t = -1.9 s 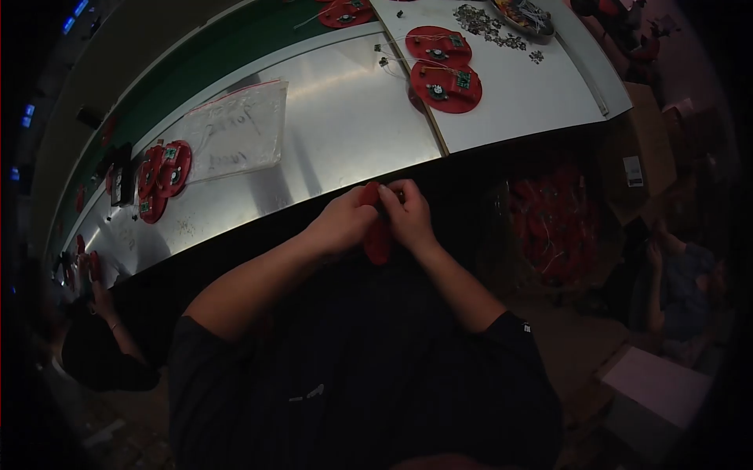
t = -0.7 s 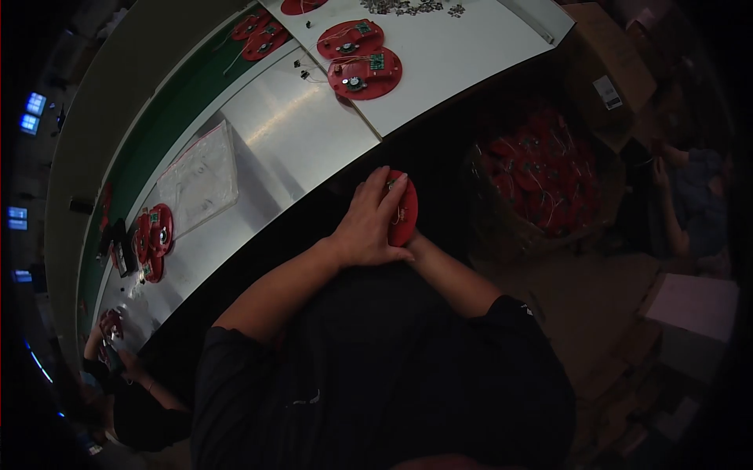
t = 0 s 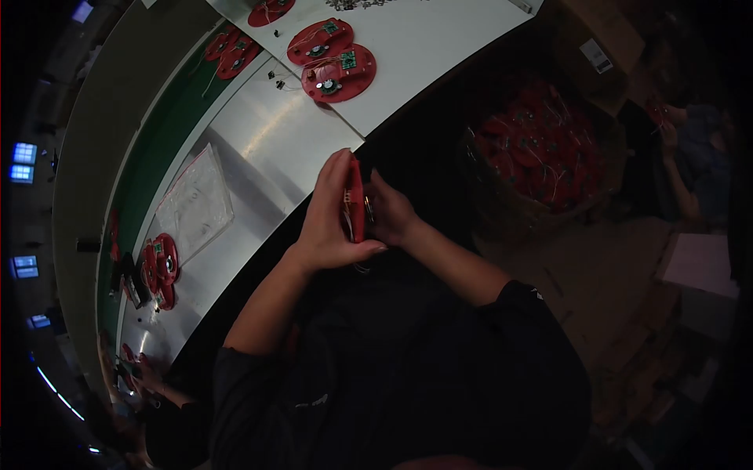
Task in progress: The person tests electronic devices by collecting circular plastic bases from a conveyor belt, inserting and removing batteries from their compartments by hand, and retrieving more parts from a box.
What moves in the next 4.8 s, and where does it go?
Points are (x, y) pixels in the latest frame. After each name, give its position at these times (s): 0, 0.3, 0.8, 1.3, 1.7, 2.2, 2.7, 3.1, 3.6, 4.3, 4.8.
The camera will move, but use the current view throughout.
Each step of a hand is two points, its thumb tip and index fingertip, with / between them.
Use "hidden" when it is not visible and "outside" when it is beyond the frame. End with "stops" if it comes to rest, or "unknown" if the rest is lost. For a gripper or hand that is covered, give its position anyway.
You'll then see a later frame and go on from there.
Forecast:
red circular plastic base: (355, 202) (379, 209) (367, 209) (310, 206) (320, 223) (325, 211) (309, 200) (351, 174) (403, 83) outside outside
black and orange batteries: (369, 208) (369, 210) (368, 214) (367, 218) (362, 207) (345, 219) hidden hidden hidden hidden hidden
left hand: (383, 250)/(348, 154) (395, 244)/(385, 171) (387, 246)/(360, 164) (288, 237)/(297, 153) (353, 275)/(301, 177) (358, 264)/(320, 171) (247, 233)/(293, 157) (287, 185)/(328, 152) (290, 145)/(309, 126) (306, 152)/(310, 132) (312, 150)/(313, 131)
right hand: (376, 170)/(349, 185) (365, 180)/(340, 182) (359, 177)/(342, 184) (357, 194)/(346, 201) (357, 183)/(345, 187) (338, 188)/(324, 190) (336, 205)/(337, 204) (372, 182)/(369, 170) (414, 77)/(414, 74) outside outside

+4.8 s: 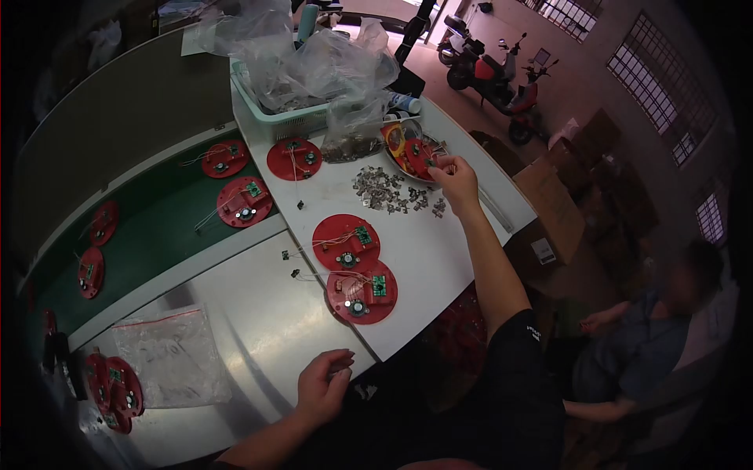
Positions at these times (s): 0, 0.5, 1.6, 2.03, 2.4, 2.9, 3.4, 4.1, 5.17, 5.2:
black and orange batteries: hidden (349, 340) (320, 361) (319, 359) (318, 363) (325, 357) (328, 352) (329, 355) stops
red circular plastic base: (245, 202) (245, 202) (170, 272) (97, 384) (90, 378) stops
red circular plastic base: (225, 159) (225, 159) (225, 159) (225, 159) (225, 159) (226, 154) (228, 177) (92, 341) (111, 423) (110, 425)
left hand: (347, 372)/(346, 353) (309, 376)/(309, 358) (171, 280)/(160, 255) (86, 379)/(79, 376) (84, 336)/(73, 329) (232, 165)/(229, 148) (235, 178)/(237, 167) (92, 369)/(75, 340) (98, 416)/(90, 416) (96, 415)/(87, 415)
right hand: (434, 169)/(438, 160) (335, 349)/(328, 326) (313, 365)/(303, 346) (310, 365)/(301, 347) (311, 369)/(301, 352) (321, 366)/(310, 347) (327, 362)/(315, 341) stops

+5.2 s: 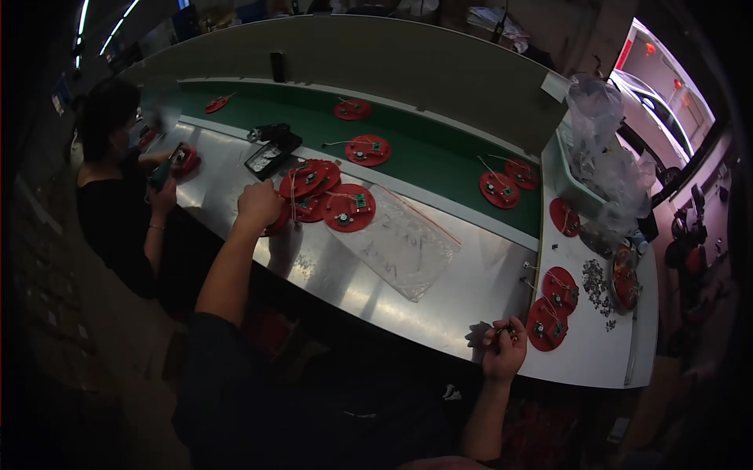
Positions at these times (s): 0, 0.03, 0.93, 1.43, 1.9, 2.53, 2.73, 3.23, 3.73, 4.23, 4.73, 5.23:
red circular plastic base: (367, 150) (367, 150) (387, 157) (347, 185) (319, 217) (319, 224) stops
red circular plastic base: (499, 189) (499, 189) (499, 189) (499, 189) (499, 189) (545, 204) (534, 204) (510, 201) (361, 192) hidden hidden hidden
red circular plastic base: (352, 109) (352, 109) (352, 109) (352, 109) (352, 109) (352, 109) (352, 109) (352, 109) (352, 109) (446, 140) (454, 145) (358, 190)
left hand: (279, 198)/(268, 190) (280, 196)/(268, 186) (403, 161)/(403, 149) (348, 205)/(364, 182) (334, 235)/(345, 214) (522, 217)/(532, 202) (527, 211)/(535, 202) (505, 208)/(515, 196) (369, 188)/(363, 175) (455, 143)/(456, 132) (456, 147)/(462, 133) (340, 219)/(347, 187)

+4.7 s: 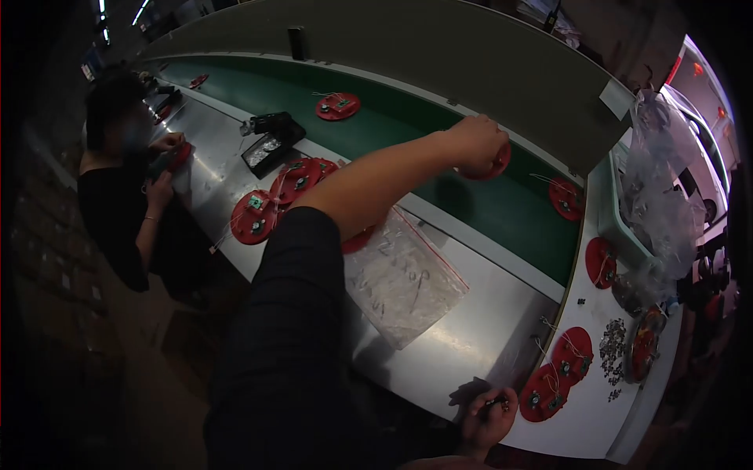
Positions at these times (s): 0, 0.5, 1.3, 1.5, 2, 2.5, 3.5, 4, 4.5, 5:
black and orange batteries: (495, 404) (493, 404) (495, 405) (494, 404) (491, 401) (456, 447) (443, 455) (427, 457) (410, 464) (425, 449)
red circular plastic base: (485, 156) (358, 197) stops
red circular plastic base: (566, 199) (566, 199) (566, 199) (570, 201) (549, 236) (415, 399) (398, 432) (395, 431) (395, 434) (396, 437)
left hand: (485, 161)/(496, 143) (318, 248)/(329, 210) (547, 232)/(558, 204) (581, 215)/(584, 198) (574, 221)/(578, 216) (409, 384)/(435, 392) (401, 411)/(428, 425) (398, 413)/(423, 424) (406, 418)/(426, 430) (411, 419)/(426, 433)
right hand: (498, 406)/(507, 389) (493, 402)/(508, 389) (487, 407)/(504, 391) (484, 407)/(502, 390) (485, 399)/(497, 386) (459, 445)/(467, 432) (427, 448)/(443, 442) (417, 453)/(429, 455) (401, 462)/(413, 455) (420, 440)/(431, 442)

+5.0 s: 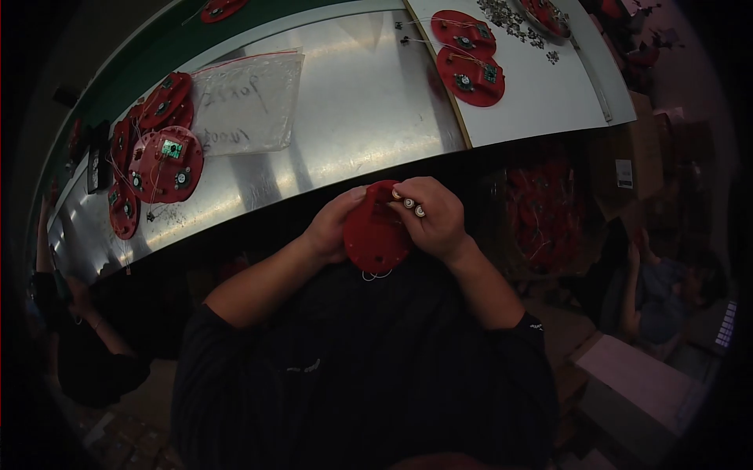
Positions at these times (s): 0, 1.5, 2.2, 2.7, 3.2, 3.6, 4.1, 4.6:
black and orange batteries: (408, 203) (443, 192) (440, 203) (420, 212) (383, 209) (383, 213) (386, 208) (390, 207)
left hand: (359, 187)/(395, 191) (348, 199)/(390, 192) (348, 196)/(388, 190) unknown
right hand: (394, 201)/(402, 187) (429, 200)/(426, 189) (430, 205)/(431, 191) (417, 214)/(422, 203) (397, 220)/(400, 210) (399, 230)/(405, 212) (391, 225)/(405, 198) (389, 215)/(400, 190)

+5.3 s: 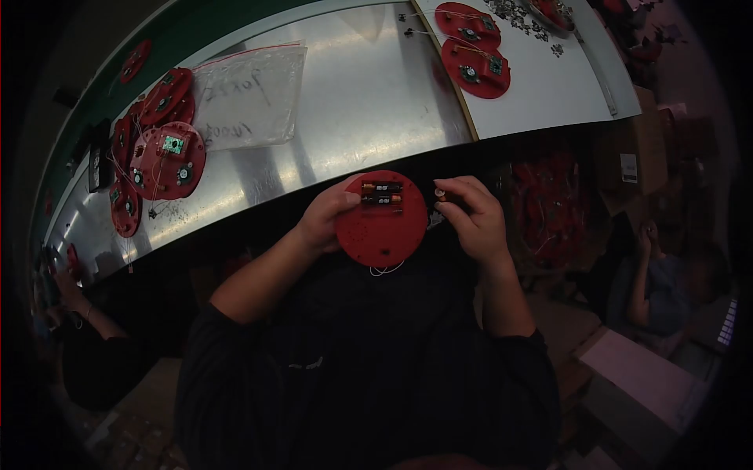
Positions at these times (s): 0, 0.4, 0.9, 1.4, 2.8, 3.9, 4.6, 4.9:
black and orange batteries: (382, 194) (392, 204) (384, 208) (381, 206) (382, 192) (386, 177) hidden hidden
red circular plastic base: (381, 219) (385, 225) (385, 230) (382, 228) (382, 212) (391, 195) (386, 68) (348, 79)
left hand: (357, 197)/(390, 179) (367, 198)/(397, 185) (372, 197)/(399, 191) (370, 201)/(396, 190) (356, 189)/(385, 173) (369, 190)/(390, 153) (357, 122)/(432, 42) (360, 109)/(393, 63)
right hand: (443, 204)/(439, 182) (401, 222)/(402, 210) (382, 229)/(387, 222) (381, 227)/(388, 211) (413, 215)/(431, 168) (441, 179)/(412, 176) (437, 56)/(353, 58) (396, 46)/(342, 47)

